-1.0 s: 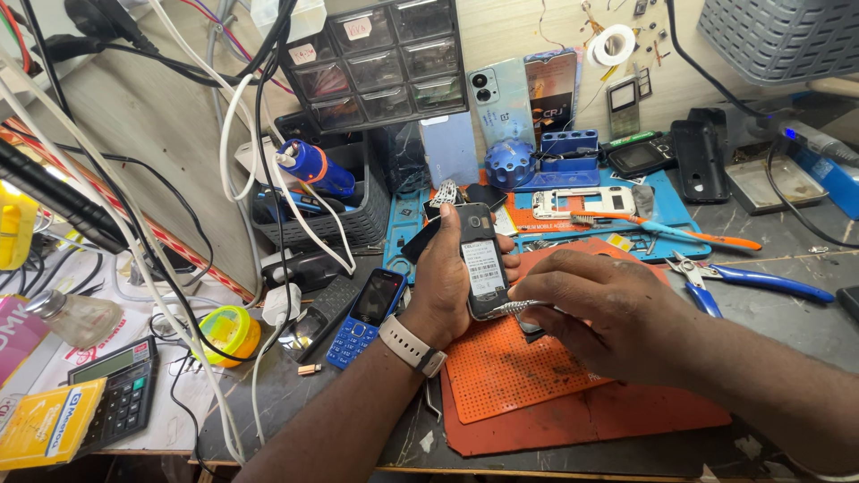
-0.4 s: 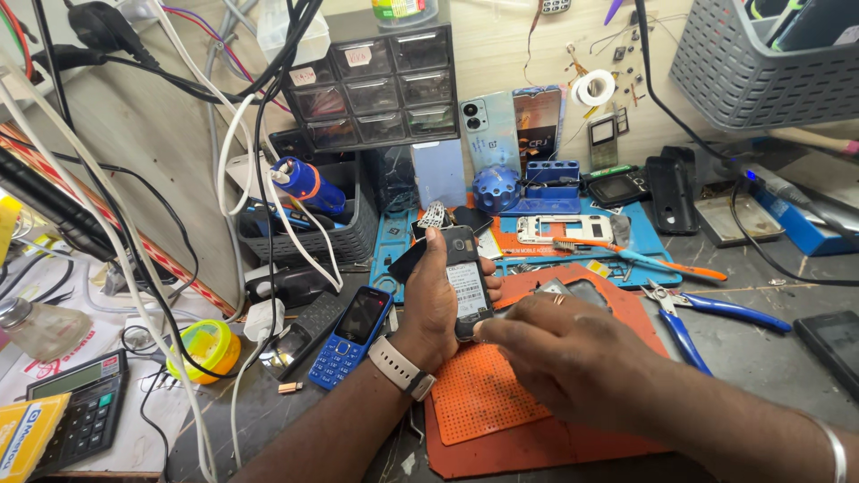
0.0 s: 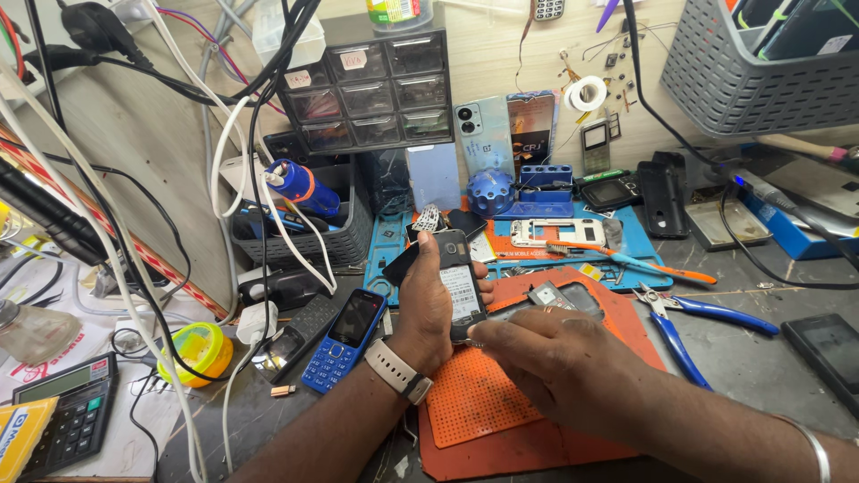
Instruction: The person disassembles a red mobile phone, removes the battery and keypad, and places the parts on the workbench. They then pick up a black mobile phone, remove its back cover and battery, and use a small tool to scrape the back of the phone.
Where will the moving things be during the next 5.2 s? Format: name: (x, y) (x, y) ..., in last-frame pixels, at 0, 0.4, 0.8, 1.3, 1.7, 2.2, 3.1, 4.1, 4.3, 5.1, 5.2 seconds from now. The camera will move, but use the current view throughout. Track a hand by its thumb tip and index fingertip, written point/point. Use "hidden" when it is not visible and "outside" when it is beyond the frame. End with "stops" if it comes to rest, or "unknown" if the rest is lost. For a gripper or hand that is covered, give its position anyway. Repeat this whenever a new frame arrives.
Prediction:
small metal scraping tool: (484, 340) (479, 343) (483, 338) (488, 338) (490, 340) (486, 340) (491, 344) (526, 310) (507, 328) (494, 337) (493, 337)
right hand: (501, 360)/(478, 335) (506, 358)/(478, 329) (516, 351)/(481, 322) (504, 358)/(485, 320) (514, 356)/(483, 330) (505, 358)/(486, 330) (508, 365)/(487, 337) (533, 320)/(531, 308) (523, 340)/(526, 328) (511, 350)/(510, 336) (510, 350)/(509, 337)

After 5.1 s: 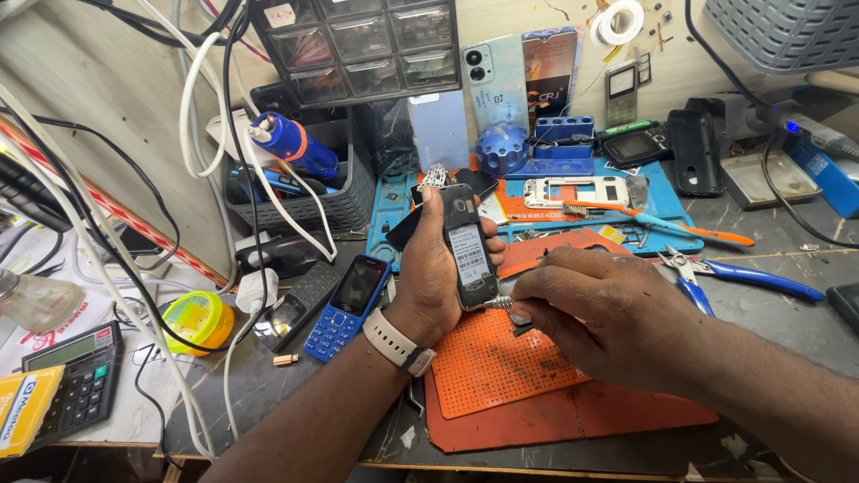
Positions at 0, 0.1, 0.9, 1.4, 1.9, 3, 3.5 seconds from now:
right hand: (525, 317)/(524, 302) (524, 317)/(524, 302) (527, 329)/(513, 307) (514, 325)/(506, 300) (527, 330)/(497, 299) (531, 332)/(502, 299) (520, 327)/(503, 296)

